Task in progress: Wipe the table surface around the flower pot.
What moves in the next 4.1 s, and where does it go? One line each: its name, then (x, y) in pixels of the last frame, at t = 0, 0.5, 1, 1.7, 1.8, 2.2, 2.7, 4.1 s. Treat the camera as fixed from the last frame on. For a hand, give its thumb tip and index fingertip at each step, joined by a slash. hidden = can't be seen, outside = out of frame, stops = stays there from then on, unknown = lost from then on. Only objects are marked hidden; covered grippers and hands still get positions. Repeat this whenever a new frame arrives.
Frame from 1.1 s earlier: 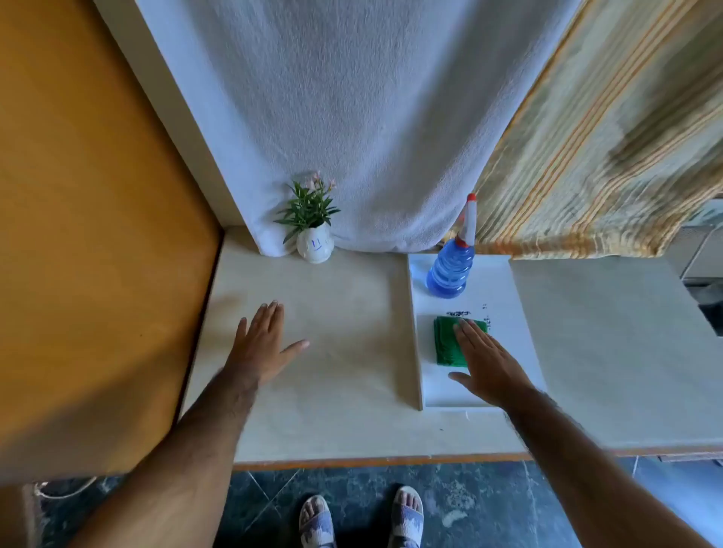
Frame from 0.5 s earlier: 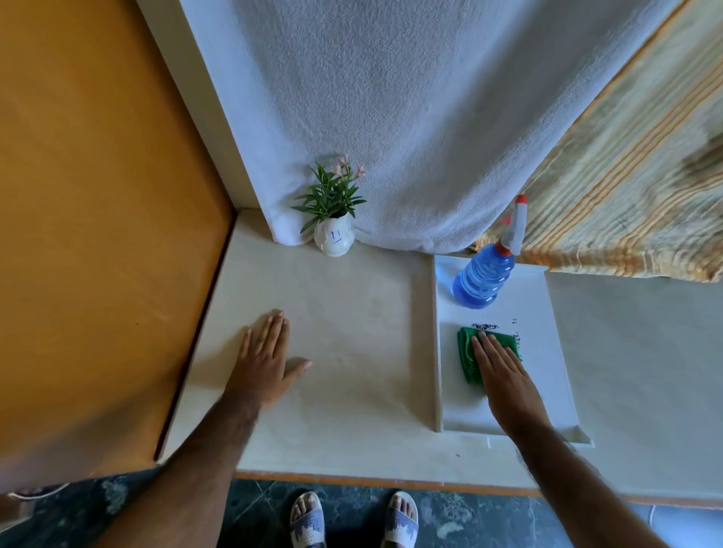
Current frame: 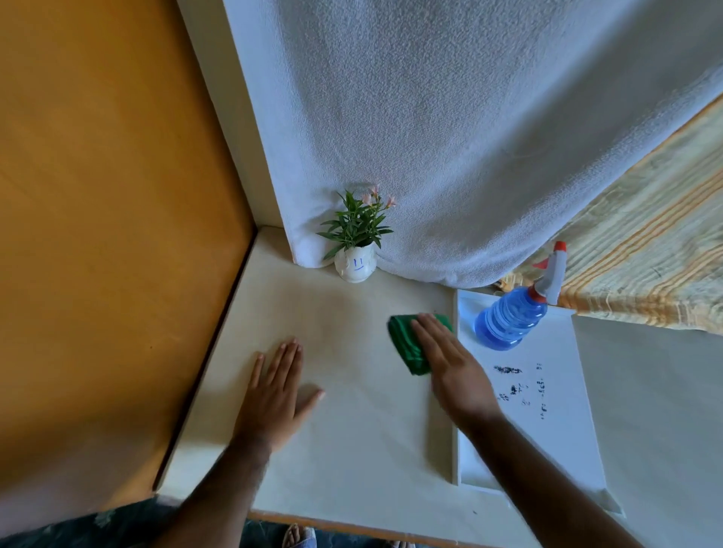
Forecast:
folded green rag: (418, 342) (351, 279) (354, 290) (360, 282) (355, 276) (351, 282) (354, 282) (357, 291)
right hand: (442, 360)/(418, 320) (363, 289)/(346, 265) (364, 301)/(347, 279) (372, 287)/(355, 273) (367, 281)/(350, 268) (365, 286)/(346, 273) (367, 281)/(349, 272) (369, 293)/(352, 283)

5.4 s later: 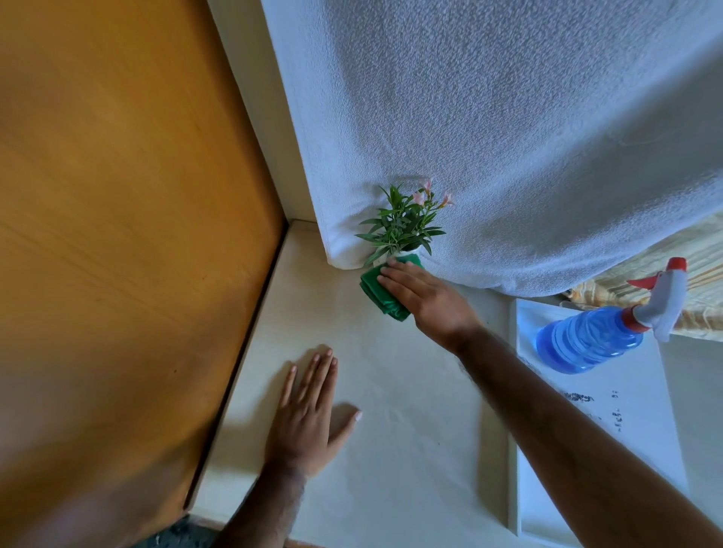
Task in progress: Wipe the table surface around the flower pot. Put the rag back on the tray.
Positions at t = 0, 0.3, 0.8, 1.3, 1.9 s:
folded green rag: (392, 286) (404, 299) (405, 308) (462, 353) (580, 450)
right hand: (415, 290)/(386, 276) (431, 309)/(397, 289) (431, 315)/(399, 299) (488, 365)/(460, 335) (552, 480)/(580, 434)

